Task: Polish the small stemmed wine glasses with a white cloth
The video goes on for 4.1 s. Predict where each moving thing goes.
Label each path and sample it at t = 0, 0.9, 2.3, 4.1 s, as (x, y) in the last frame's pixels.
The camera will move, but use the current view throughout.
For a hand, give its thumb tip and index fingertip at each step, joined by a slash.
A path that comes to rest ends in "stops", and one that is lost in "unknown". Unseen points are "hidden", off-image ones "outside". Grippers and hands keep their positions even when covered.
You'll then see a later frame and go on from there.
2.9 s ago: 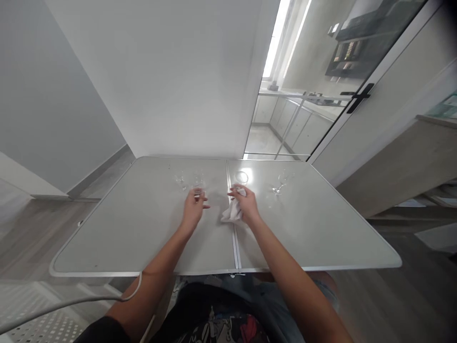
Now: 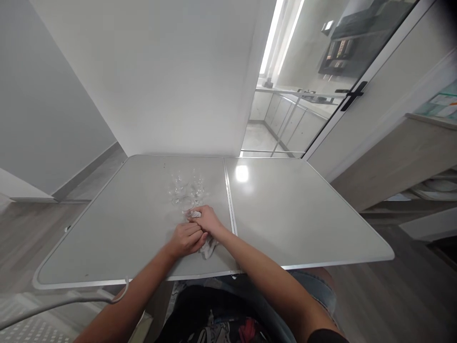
white cloth: (208, 246) (234, 213) (250, 189) (249, 189)
small stemmed wine glass: (196, 192) (196, 192) (196, 192) (240, 191)
small stemmed wine glass: (189, 209) (179, 210) stops
left hand: (205, 233)/(200, 242) (217, 223)/(215, 223) (239, 197)/(240, 191) (237, 197)/(239, 183)
right hand: (188, 220)/(185, 216) (242, 187)/(229, 191) (264, 184)/(259, 183) (246, 195)/(245, 189)

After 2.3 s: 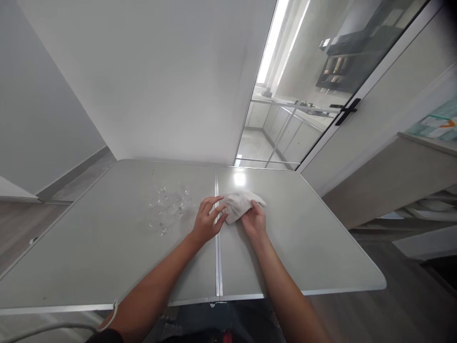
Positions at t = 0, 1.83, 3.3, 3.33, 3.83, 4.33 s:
white cloth: (238, 205) (236, 205) (245, 211) stops
small stemmed wine glass: (180, 207) (228, 206) (236, 208) stops
left hand: (225, 213)/(226, 207) (225, 211)/(227, 196) (229, 213)/(227, 211) stops
right hand: (252, 200)/(248, 198) (233, 211)/(233, 203) unknown

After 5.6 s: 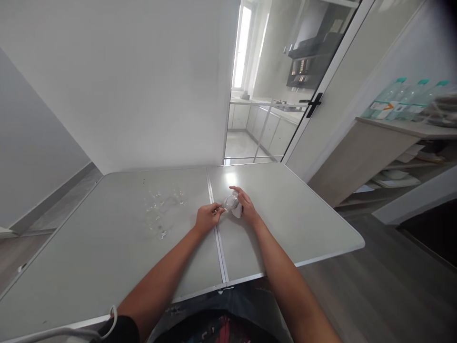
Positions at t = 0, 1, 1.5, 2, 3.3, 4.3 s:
white cloth: (235, 204) (236, 197) (232, 207) (235, 194) (218, 200) (221, 210)
small stemmed wine glass: (228, 204) (226, 198) (229, 207) (228, 200) (227, 203) (221, 194)
left hand: (224, 210)/(222, 209) (223, 205)/(221, 203) (229, 213)/(228, 211) (222, 204)/(221, 206) (223, 209)/(223, 210) (217, 198)/(212, 198)
right hand: (239, 193)/(232, 188) (248, 188)/(240, 188) (242, 191)/(235, 192) (244, 192)/(234, 193) (223, 205)/(219, 202) (222, 203)/(219, 204)

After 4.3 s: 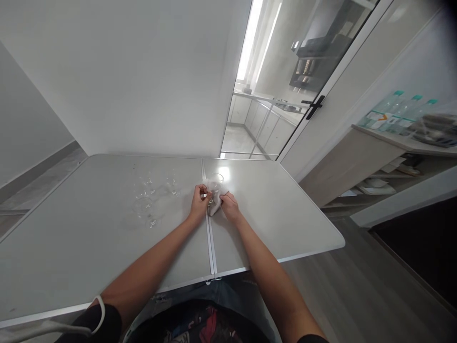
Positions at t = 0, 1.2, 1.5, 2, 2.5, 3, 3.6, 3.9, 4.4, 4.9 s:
white cloth: (215, 203) (217, 211) (216, 208) (217, 209) (218, 203) (215, 188) (217, 186) (221, 194) (213, 189) (214, 191)
small stemmed wine glass: (216, 187) (214, 199) (212, 198) (214, 199) (213, 197) (219, 202) (218, 197) (220, 201) (212, 190) (214, 187)
left hand: (212, 191)/(207, 190) (209, 190)/(215, 186) (210, 190)/(215, 185) (208, 190)/(214, 185) (208, 189)/(212, 184) (219, 197)/(224, 192) (224, 202)/(225, 209) (226, 210)/(223, 215) (218, 198)/(216, 196) (213, 195)/(214, 195)
right hand: (217, 196)/(213, 197) (218, 197)/(215, 202) (215, 199)/(212, 199) (218, 196)/(215, 202) (219, 192)/(216, 194) (220, 192)/(218, 181) (230, 185)/(218, 195) (220, 196)/(221, 185) (219, 194)/(211, 191) (214, 196)/(213, 192)

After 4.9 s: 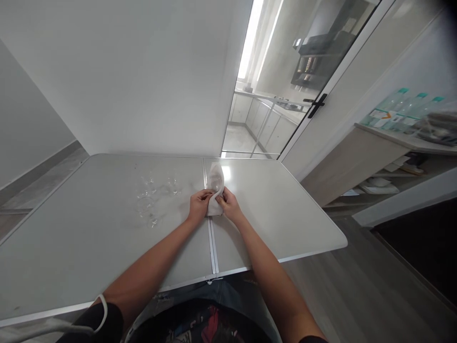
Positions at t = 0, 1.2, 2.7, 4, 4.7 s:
white cloth: (216, 191) (218, 207) (219, 197) (223, 195) (225, 195)
small stemmed wine glass: (215, 187) (212, 199) (209, 191) stops
left hand: (214, 194)/(215, 194) (207, 188)/(216, 191) (210, 190)/(208, 181) (220, 198)/(212, 182) (218, 195)/(212, 190)
right hand: (215, 196)/(214, 191) (216, 195)/(217, 203) (221, 192)/(221, 193) stops

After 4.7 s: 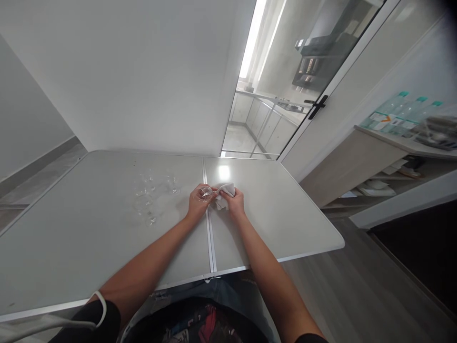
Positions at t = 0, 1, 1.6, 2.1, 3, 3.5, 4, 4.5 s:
white cloth: (224, 194) (223, 194) (223, 195) (228, 197) (231, 200) (239, 192) (212, 191) (200, 186)
small stemmed wine glass: (209, 192) (208, 192) (206, 191) (205, 191) (230, 185) (239, 180) (232, 181) (232, 181)
small stemmed wine glass: (172, 184) (172, 184) (172, 184) (172, 184) (172, 184) (172, 184) (172, 184) (184, 192)
left hand: (218, 194)/(211, 189) (217, 193)/(210, 189) (215, 192)/(209, 189) (213, 189)/(203, 184) (215, 192)/(209, 186) (211, 188)/(211, 192) (202, 188)/(205, 191) (199, 182)/(206, 186)
right hand: (220, 191)/(222, 189) (221, 191)/(222, 190) (221, 191)/(221, 191) (231, 194)/(226, 186) (228, 190)/(227, 191) (236, 182)/(236, 183) (205, 185)/(206, 178) (198, 178)/(200, 182)

